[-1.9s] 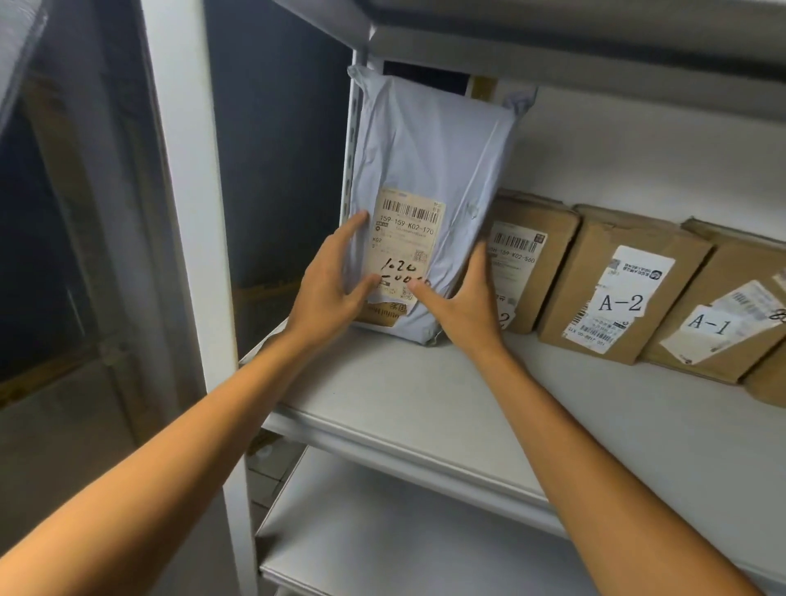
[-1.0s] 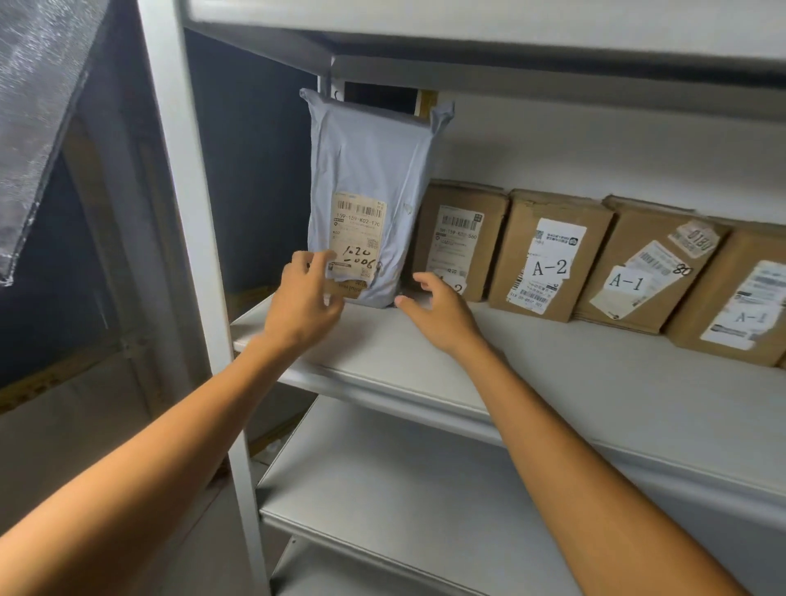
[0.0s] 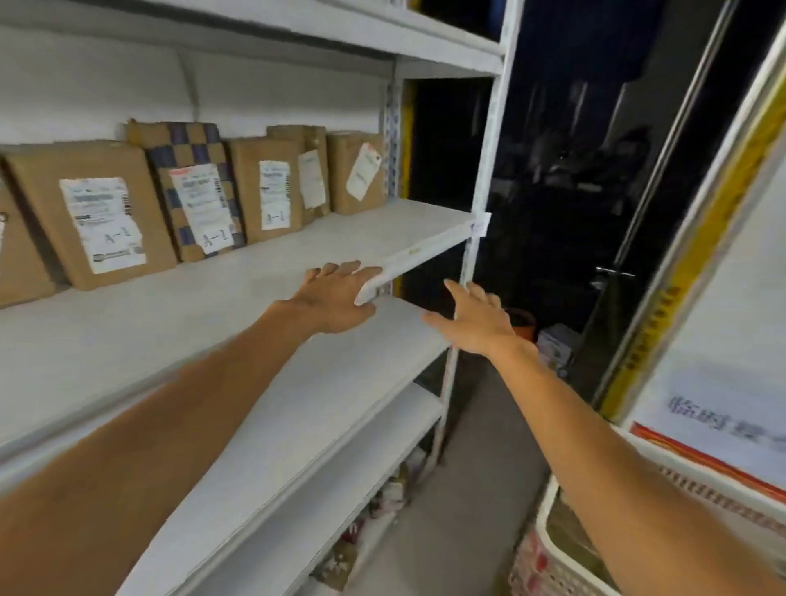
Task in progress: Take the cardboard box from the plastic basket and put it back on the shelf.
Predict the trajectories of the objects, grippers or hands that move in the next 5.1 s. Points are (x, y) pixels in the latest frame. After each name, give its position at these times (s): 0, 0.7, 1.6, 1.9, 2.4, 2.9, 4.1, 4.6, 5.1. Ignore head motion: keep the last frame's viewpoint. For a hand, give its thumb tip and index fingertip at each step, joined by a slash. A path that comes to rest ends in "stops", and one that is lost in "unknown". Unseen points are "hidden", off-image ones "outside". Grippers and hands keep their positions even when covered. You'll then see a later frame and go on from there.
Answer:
cardboard box with white shipping label: hidden (591, 498) (591, 498) (591, 498) (609, 512) (629, 517) (708, 420) (572, 398) (449, 356)
left hand: (374, 303)/(380, 265) (654, 423)/(676, 395) (621, 480)/(626, 463) (601, 494)/(603, 473) (609, 512)/(607, 483) (625, 514)/(623, 484) (713, 409)/(653, 363) (571, 393)/(527, 373) (425, 401)/(386, 375)
right hand: (423, 310)/(446, 277) (689, 452)/(731, 438) (654, 490)/(669, 490) (632, 493)/(642, 500) (637, 511)/(645, 512) (651, 526)/(660, 526) (759, 450)/(743, 414) (634, 396)/(616, 392) (493, 378)/(478, 358)

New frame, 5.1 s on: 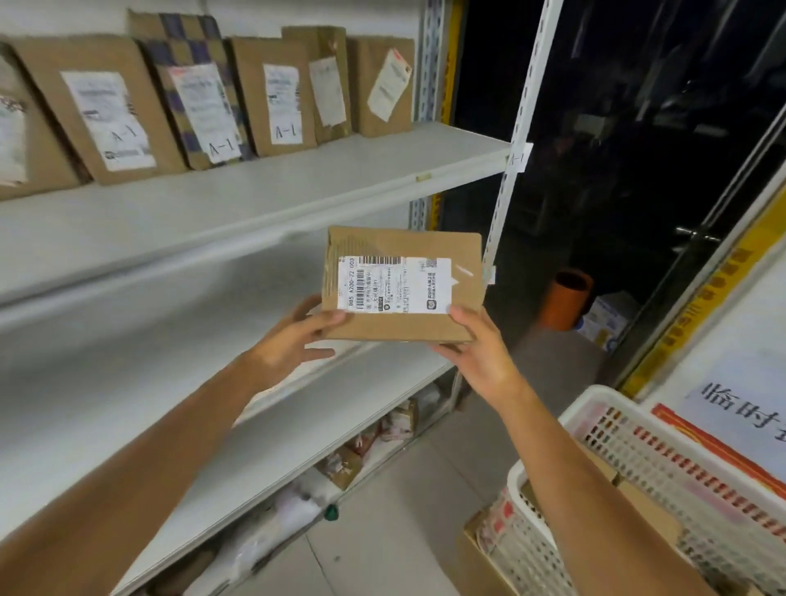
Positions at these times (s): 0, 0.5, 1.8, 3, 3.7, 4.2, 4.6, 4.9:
cardboard box with white shipping label: (403, 284) (183, 169) outside outside hidden hidden hidden hidden
left hand: (346, 318)/(342, 295) (189, 225)/(185, 204) outside outside (479, 296)/(491, 262) (692, 469)/(695, 437) (733, 530)/(747, 500) (750, 553)/(758, 528)
right hand: (446, 313)/(445, 293) (216, 260)/(257, 229) outside outside (509, 293)/(555, 282) (732, 488)/(742, 480) outside outside

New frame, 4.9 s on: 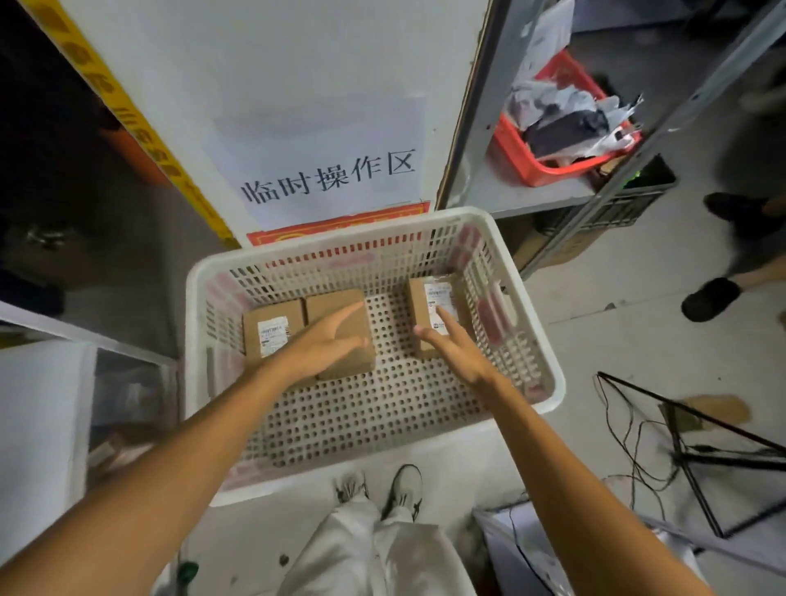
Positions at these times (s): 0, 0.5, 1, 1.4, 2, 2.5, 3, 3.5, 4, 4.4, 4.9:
cardboard box with label and shiny taped corner: (440, 315) (440, 315) (440, 308) (430, 317) (424, 320) (416, 283) (349, 277) outside hidden hidden hidden
left hand: (369, 336)/(365, 298) (413, 319)/(411, 298) (429, 331)/(418, 310) (422, 335)/(405, 312) (417, 337)/(399, 319) (398, 295)/(378, 268) (301, 326)/(303, 266) outside unknown
right hand: (409, 323)/(433, 299) (436, 305)/(451, 300) (433, 328)/(467, 300) (434, 335)/(454, 320) (433, 327)/(446, 319) (430, 309)/(443, 294) (383, 306)/(400, 269) (94, 339)/(110, 237) unknown

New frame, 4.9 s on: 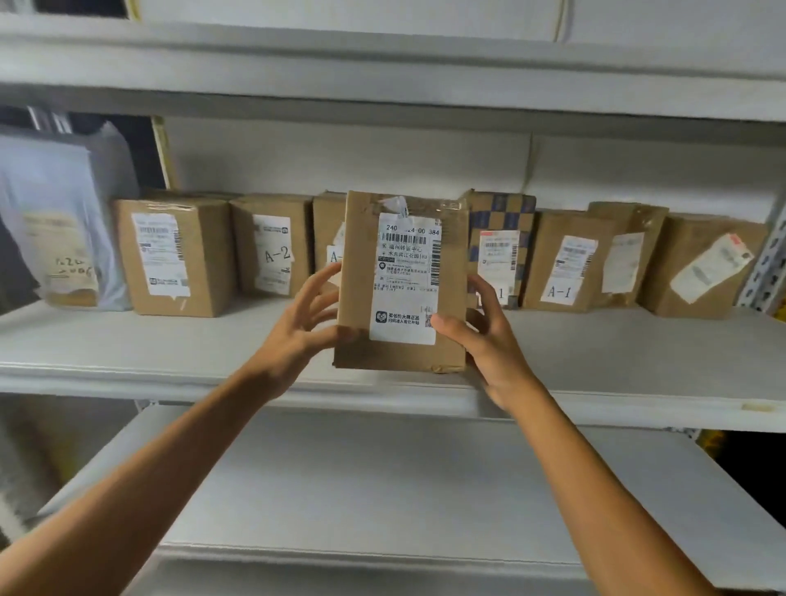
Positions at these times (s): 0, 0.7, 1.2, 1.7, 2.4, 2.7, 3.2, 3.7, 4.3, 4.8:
cardboard box with label and shiny taped corner: (403, 281) (286, 264) (288, 262) (280, 263) (267, 259) (267, 259) hidden hidden hidden hidden
left hand: (363, 334)/(349, 268) (248, 301)/(226, 234) (244, 302)/(213, 237) (221, 295)/(217, 245) (337, 350)/(349, 312) (534, 428)/(556, 377) outside unknown
right hand: (430, 322)/(454, 273) (285, 290)/(307, 249) (282, 290)/(295, 254) (270, 293)/(283, 265) (368, 347)/(385, 320) (574, 453)/(621, 409) outside unknown

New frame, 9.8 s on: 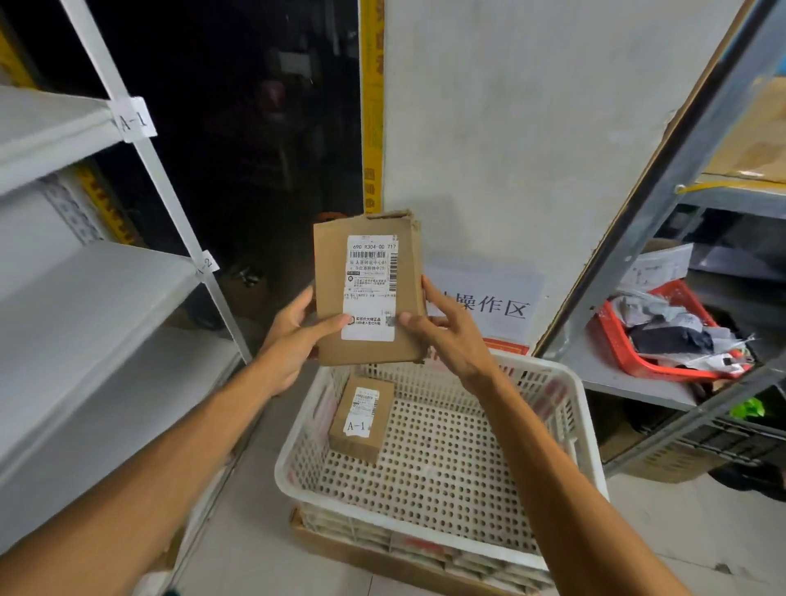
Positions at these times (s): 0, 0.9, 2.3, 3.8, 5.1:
right hand: (402, 313)/(419, 273) outside unknown

